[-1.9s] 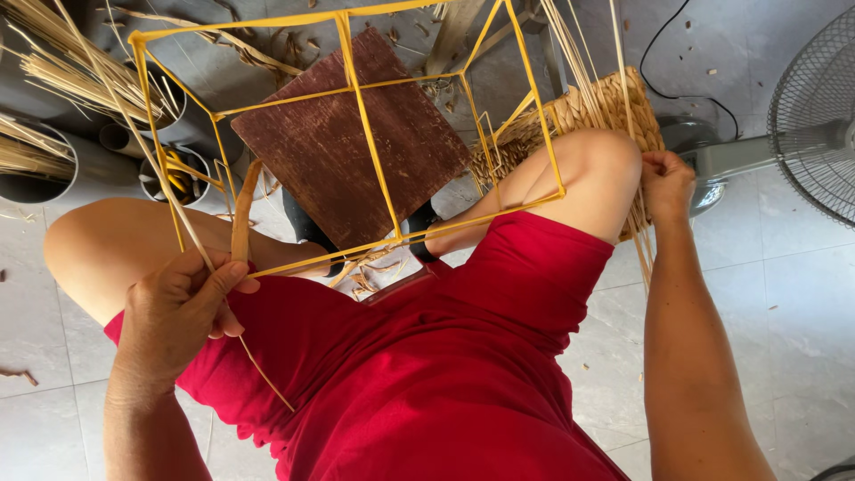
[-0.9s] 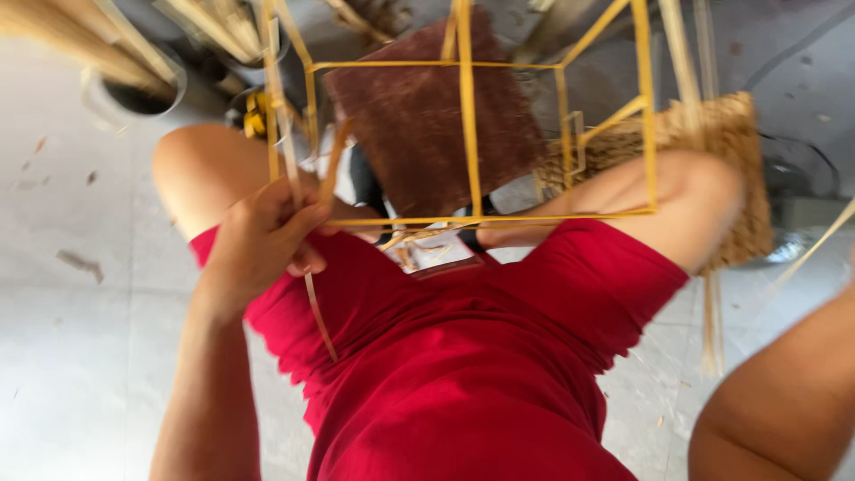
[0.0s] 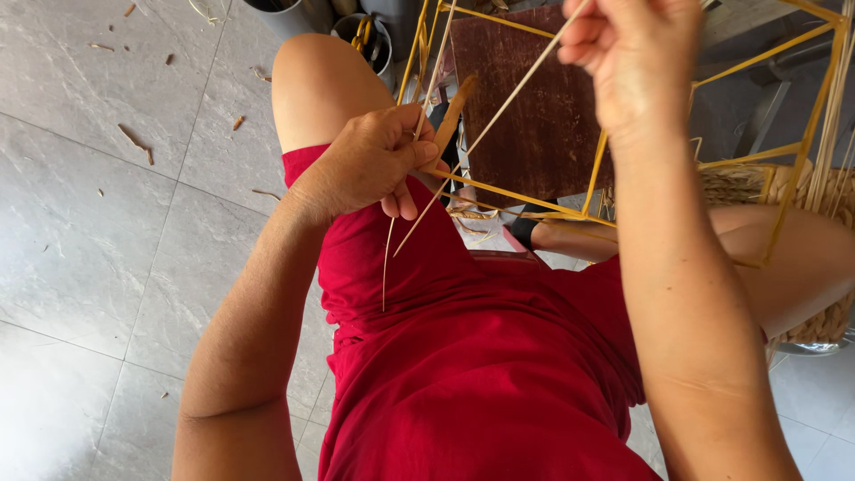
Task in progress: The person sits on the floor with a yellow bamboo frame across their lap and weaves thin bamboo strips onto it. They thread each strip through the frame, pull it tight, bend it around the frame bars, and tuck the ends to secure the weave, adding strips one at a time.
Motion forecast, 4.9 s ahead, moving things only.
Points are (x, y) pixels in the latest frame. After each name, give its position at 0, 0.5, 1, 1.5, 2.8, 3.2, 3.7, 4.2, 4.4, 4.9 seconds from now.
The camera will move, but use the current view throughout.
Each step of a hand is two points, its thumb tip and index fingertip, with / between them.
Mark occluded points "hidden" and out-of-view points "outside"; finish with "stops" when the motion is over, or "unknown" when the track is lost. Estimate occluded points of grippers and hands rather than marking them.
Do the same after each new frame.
yellow box-shaped frame: (608, 87) (594, 91) (612, 96) (624, 77) (633, 73) (634, 75) (636, 66) (651, 77) (648, 85) (668, 104)
flat brown fibre strip: (450, 120) (434, 117) (439, 121) hidden (491, 67) (509, 135) (534, 223) (535, 117) (559, 130) (559, 119)
thin pale bamboo strip: (427, 96) (411, 104) (419, 103) (432, 88) (424, 86) (427, 90) (431, 92) (455, 79) (452, 94) (475, 94)
thin pale bamboo strip: (534, 69) (457, 88) (455, 94) (467, 93) (441, 92) (451, 96) (454, 94) (469, 92) (489, 98) (496, 106)
left hand: (432, 144)/(424, 153) (420, 143)/(414, 148) (425, 149)/(420, 153) (426, 148)/(444, 139) (447, 167)/(434, 166) (447, 156)/(438, 175) (413, 154)/(416, 117) (471, 173)/(465, 166) (475, 176)/(470, 191) (494, 192)/(489, 199)
right hand: outside (486, 34)/(481, 46) (472, 50)/(469, 59) (455, 215)/(456, 178) (493, 211)/(461, 205) (462, 189)/(455, 179) (529, 159)/(490, 160) (563, 120)/(531, 118) (619, 160)/(578, 145) outside

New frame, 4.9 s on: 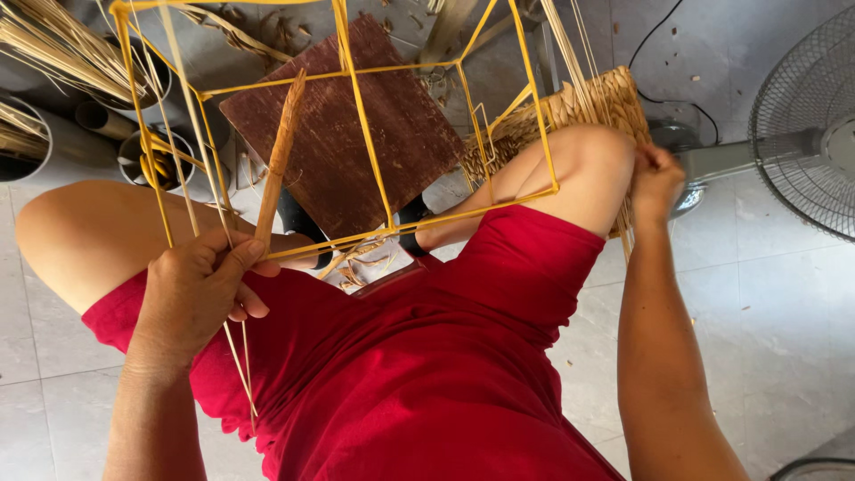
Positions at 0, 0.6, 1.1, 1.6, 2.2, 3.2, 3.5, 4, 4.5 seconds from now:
yellow box-shaped frame: (358, 107) (376, 108) (374, 110) (377, 108) (375, 106) (335, 101) (312, 108) (305, 104) (304, 116)
flat brown fibre strip: (279, 158) (295, 157) (291, 156) (296, 156) (293, 159) (263, 140) (230, 140) (218, 147) (216, 163)
thin pale bamboo strip: (180, 174) (201, 175) (197, 173) (203, 174) (200, 176) (172, 179) (152, 182) (153, 175) (153, 189)
thin pale bamboo strip: (210, 174) (227, 176) (223, 173) (228, 174) (226, 176) (200, 164) (185, 173) (187, 166) (189, 177)
thin pale bamboo strip: hidden (639, 80) (632, 78) hidden hidden (562, 97) (373, 102) (235, 149) (233, 176)
left hand: (256, 243)/(264, 249) (272, 244)/(279, 248) (271, 243)/(277, 249) (275, 240)/(282, 246) (272, 242)/(279, 248) (243, 229)/(251, 238) (226, 228)/(233, 237) (218, 219)/(225, 229) (216, 225)/(222, 233)
right hand: (639, 146)/(641, 141) (644, 159)/(649, 157) (629, 146)/(639, 141) (649, 140)/(633, 140) (650, 137)/(653, 136) (571, 72)/(578, 69) (444, 7)/(450, 11) (220, 78)/(234, 94) (217, 121)/(227, 132)

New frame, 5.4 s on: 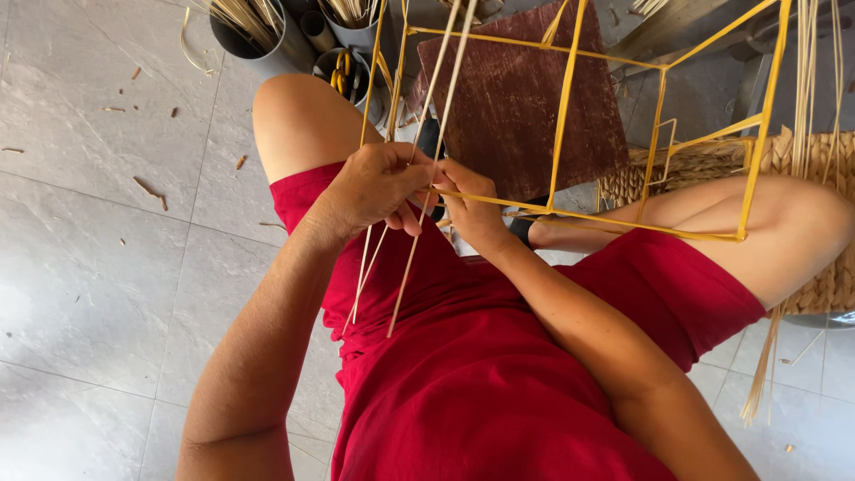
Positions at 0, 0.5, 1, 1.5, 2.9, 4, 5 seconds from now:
yellow box-shaped frame: (566, 77) (557, 77) (556, 76) (555, 71) (588, 109) (587, 107) (564, 89)
flat brown fibre strip: (468, 198) (487, 258) (488, 247) (489, 236) (499, 152) (503, 152) (480, 116)
thin pale bamboo strip: (391, 114) (379, 115) (381, 115) (375, 112) (417, 116) (423, 121) (397, 121)
thin pale bamboo strip: (423, 114) (396, 114) (410, 115) (403, 113) (450, 129) (454, 130) (416, 125)
thin pale bamboo strip: (445, 118) (401, 121) (420, 122) (421, 116) (464, 131) (467, 133) (455, 124)
thin pale bamboo strip: hidden hidden hidden hidden outside outside (698, 102)
left hand: (424, 171)/(433, 185) (418, 201)/(416, 181) (432, 172)/(420, 189) (413, 170)/(424, 159) (462, 208)/(455, 222) (465, 209)/(461, 219) (449, 190)/(446, 194)
right hand: (433, 178)/(429, 176) (454, 194)/(437, 227) (446, 213)/(462, 164) (481, 196)/(452, 207) (848, 269)/outside (843, 272)/(854, 274) outside

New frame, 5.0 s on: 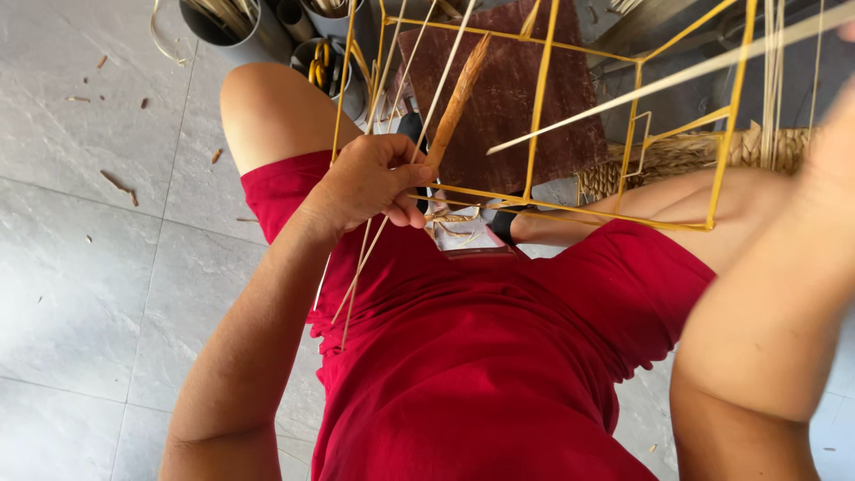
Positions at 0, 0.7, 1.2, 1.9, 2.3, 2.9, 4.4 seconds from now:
yellow box-shaped frame: (541, 69) (517, 74) (520, 69) (530, 68) (522, 68) (527, 66) (540, 91)
flat brown fibre strip: (460, 96) (429, 93) (444, 87) (453, 181) (457, 234) hidden (470, 149)
thin pale bamboo strip: (377, 100) (362, 103) (363, 97) (368, 100) (358, 105) (365, 107) (377, 116)
thin pale bamboo strip: (434, 104) (414, 112) (415, 107) (415, 108) (397, 111) (424, 109) (423, 119)
thin pale bamboo strip: (668, 83) (444, 105) (436, 100) (422, 114) (405, 121) (417, 109) (448, 117)
left hand: (429, 170)/(427, 175) (411, 158)/(407, 167) (413, 156)/(401, 155) (417, 159)/(422, 175) (417, 185)/(412, 171) (425, 165)/(418, 189) (445, 195)/(444, 204)
right hand: outside (460, 60)/(461, 66) (491, 122)/(481, 122) (447, 192)/(437, 208) (442, 186)/(432, 213) (437, 203)/(431, 195) (809, 237)/(815, 232)

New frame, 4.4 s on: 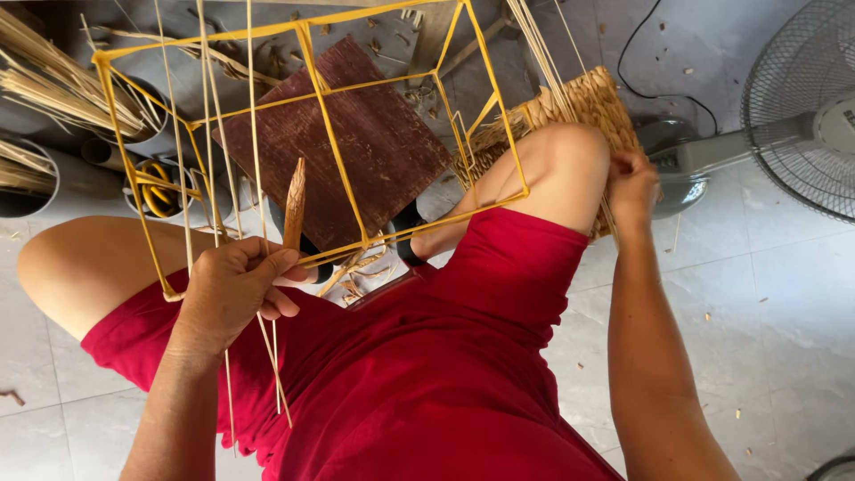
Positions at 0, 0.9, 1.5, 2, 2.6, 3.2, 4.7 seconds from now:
right hand: (611, 153)/(614, 147) (626, 164)/(628, 158) (616, 160)/(615, 154) (618, 151)/(619, 152) (615, 153)/(616, 151) (634, 144)/(634, 138) (655, 131)/(654, 134)

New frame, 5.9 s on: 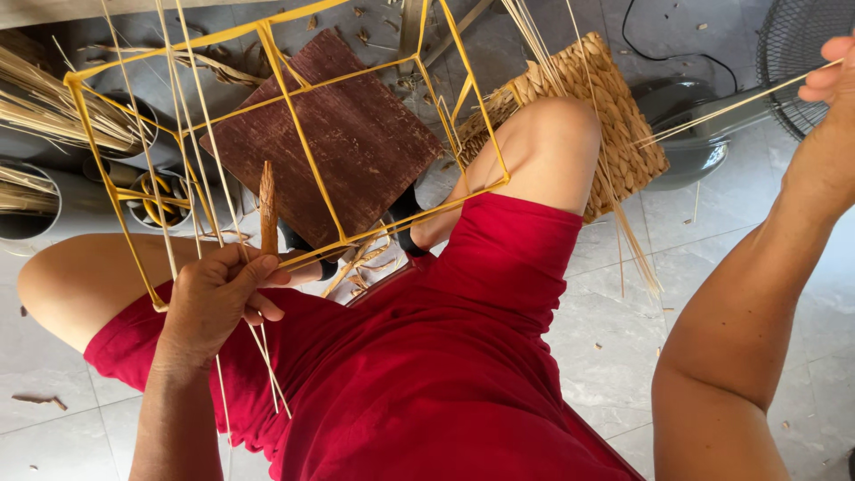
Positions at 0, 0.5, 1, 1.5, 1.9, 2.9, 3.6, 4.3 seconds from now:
yellow box-shaped frame: (299, 134) (301, 134) (284, 115) (268, 115) (266, 117) (272, 123) (279, 120) (255, 122)
flat brown fibre strip: (269, 207) (267, 208) (252, 194) (233, 193) (235, 194) (238, 207) (242, 216) (248, 226)
thin pale bamboo strip: (163, 220) (163, 221) (157, 220) (154, 228) (153, 232) (157, 237) (161, 229) (141, 242)
thin pale bamboo strip: (192, 211) (193, 211) (181, 209) (173, 212) (172, 214) (178, 222) (182, 214) (172, 217)
thin pale bamboo strip: (212, 207) (212, 207) (195, 201) (189, 199) (189, 202) (191, 202) (199, 207) (189, 207)
thin pale bamboo strip: (228, 198) (229, 198) (229, 186) (221, 185) (222, 186) (225, 196) (228, 194) (207, 199)
pair of thin pale bamboo strips: (768, 91) (773, 95) (540, 125) (240, 164) (251, 170) (241, 197) (251, 189) (210, 208)
left hand: (267, 258)/(273, 264) (269, 257)/(276, 264) (259, 241)/(270, 246) (244, 235)/(256, 237) (244, 239)/(250, 239) (244, 245)/(235, 236) (254, 244)/(272, 241) (253, 249)/(246, 252)

